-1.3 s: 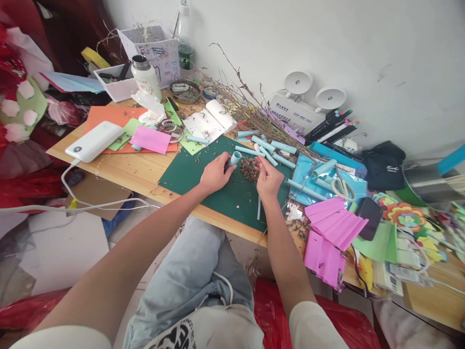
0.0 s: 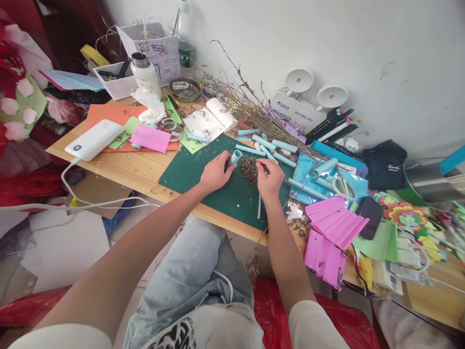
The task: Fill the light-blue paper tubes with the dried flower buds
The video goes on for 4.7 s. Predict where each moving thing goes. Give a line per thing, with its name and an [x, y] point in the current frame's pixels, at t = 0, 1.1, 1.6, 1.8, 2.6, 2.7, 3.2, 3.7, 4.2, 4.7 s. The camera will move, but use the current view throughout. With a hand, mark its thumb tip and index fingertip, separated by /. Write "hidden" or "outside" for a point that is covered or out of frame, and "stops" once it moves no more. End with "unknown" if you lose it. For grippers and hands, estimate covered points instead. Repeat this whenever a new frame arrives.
right hand: [260, 163]/[255, 162] [250, 150]/[249, 152] [262, 151]/[253, 154] [250, 173]/[250, 166] [263, 168]/[256, 164] [263, 167]/[257, 163] [261, 168]/[256, 163] [256, 165]/[255, 167] [253, 171]/[251, 165] [261, 165]/[258, 165]

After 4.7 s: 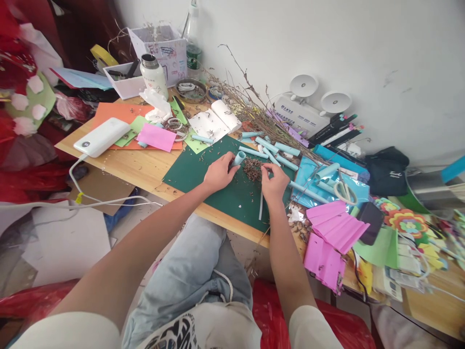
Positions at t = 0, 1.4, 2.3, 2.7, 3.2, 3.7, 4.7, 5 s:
right hand: [264, 167]/[261, 167] [263, 167]/[260, 165] [255, 172]/[251, 170] [268, 168]/[261, 164] [262, 168]/[262, 170] [270, 168]/[264, 164] [263, 164]/[260, 164] [252, 150]/[248, 150]

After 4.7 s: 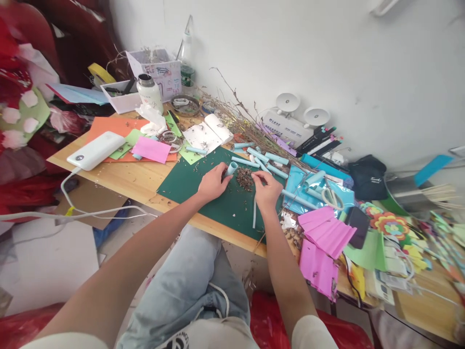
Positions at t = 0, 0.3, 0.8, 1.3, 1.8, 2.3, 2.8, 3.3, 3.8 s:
right hand: [255, 173]/[252, 174] [243, 161]/[240, 161] [255, 161]/[247, 164] [255, 176]/[247, 176] [252, 178]/[250, 169] [262, 175]/[259, 174] [258, 176]/[254, 176] [258, 180]/[252, 170] [257, 178]/[252, 178]

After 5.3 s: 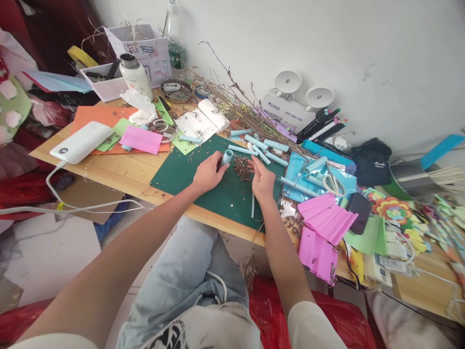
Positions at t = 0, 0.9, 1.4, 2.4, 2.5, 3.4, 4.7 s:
right hand: [256, 166]/[250, 156] [251, 169]/[248, 163] [252, 167]/[250, 169] [251, 167]/[249, 169] [249, 167]/[248, 170] [249, 168]/[248, 170] [237, 150]/[232, 152]

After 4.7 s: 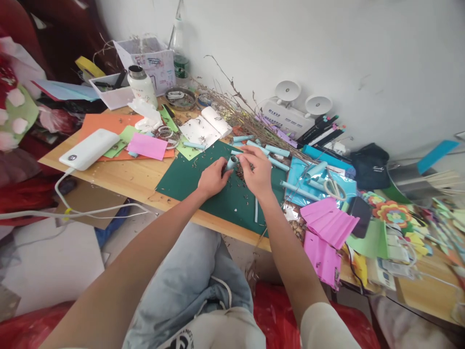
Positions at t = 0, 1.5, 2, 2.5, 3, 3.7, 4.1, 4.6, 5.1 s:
right hand: [241, 157]/[236, 159] [248, 181]/[249, 172] [257, 178]/[252, 173] [256, 180]/[252, 179] [253, 177]/[250, 173] [256, 172]/[252, 173] [253, 183]/[248, 180] [252, 169]/[246, 170] [250, 179]/[245, 175]

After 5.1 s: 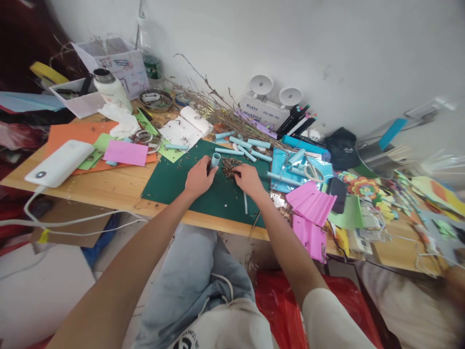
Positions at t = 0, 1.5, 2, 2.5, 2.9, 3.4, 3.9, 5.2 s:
right hand: [237, 174]/[231, 171] [238, 173]/[233, 171] [242, 165]/[238, 165] [239, 163]/[238, 166] [239, 163]/[236, 164] [241, 156]/[239, 158] [220, 156]/[218, 149] [229, 165]/[230, 163]

